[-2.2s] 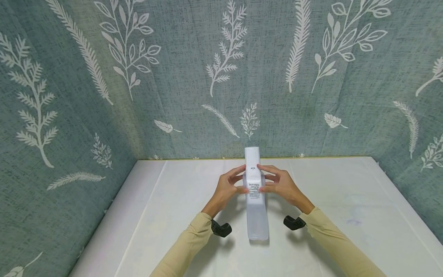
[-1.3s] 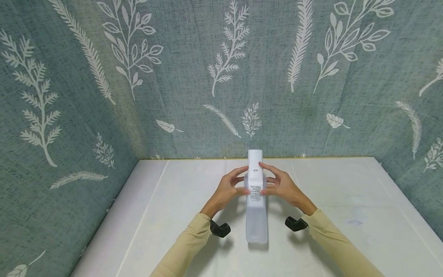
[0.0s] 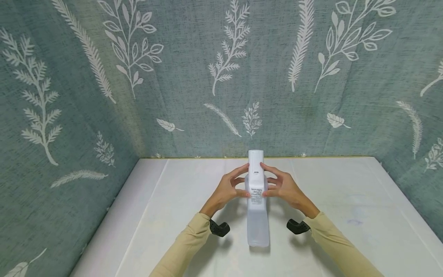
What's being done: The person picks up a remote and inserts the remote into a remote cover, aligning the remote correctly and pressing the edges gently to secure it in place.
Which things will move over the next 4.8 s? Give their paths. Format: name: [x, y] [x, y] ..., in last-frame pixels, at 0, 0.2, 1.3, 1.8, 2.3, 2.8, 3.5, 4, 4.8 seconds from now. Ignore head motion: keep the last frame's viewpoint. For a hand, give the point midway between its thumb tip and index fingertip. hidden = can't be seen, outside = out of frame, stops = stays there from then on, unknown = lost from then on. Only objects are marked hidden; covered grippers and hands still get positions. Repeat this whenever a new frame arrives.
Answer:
white remote control: [257, 182] [256, 182] [255, 186] [256, 188] [259, 188] [260, 188] [259, 192] [262, 193] [263, 192]

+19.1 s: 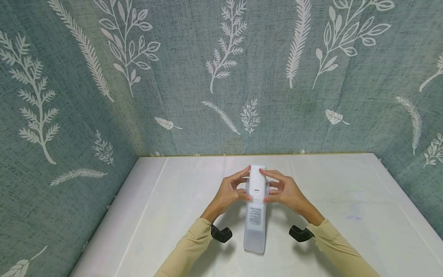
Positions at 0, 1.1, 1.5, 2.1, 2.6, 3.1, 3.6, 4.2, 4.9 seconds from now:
left hand: [245, 182] [244, 182] [247, 184] [245, 191] [246, 189] [248, 188] [245, 183] stops
right hand: [255, 184] [254, 183] [257, 177] [258, 178] [257, 179] [254, 181] [260, 190] [258, 197] [259, 194]

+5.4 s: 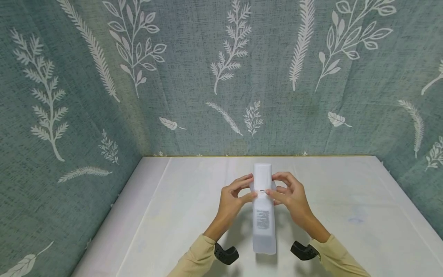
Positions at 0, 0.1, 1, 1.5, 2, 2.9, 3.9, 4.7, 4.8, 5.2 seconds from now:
white remote control: [263, 206] [264, 207] [266, 213] [264, 210] [264, 211] [265, 217] [267, 219] [262, 216] stops
translucent silicone remote cover: [263, 209] [264, 209] [266, 214] [264, 212] [264, 213] [265, 218] [267, 220] [262, 218] stops
right hand: [264, 184] [263, 183] [264, 182] [264, 183] [267, 194] [267, 196] [265, 186] [261, 190] [262, 192] [264, 195]

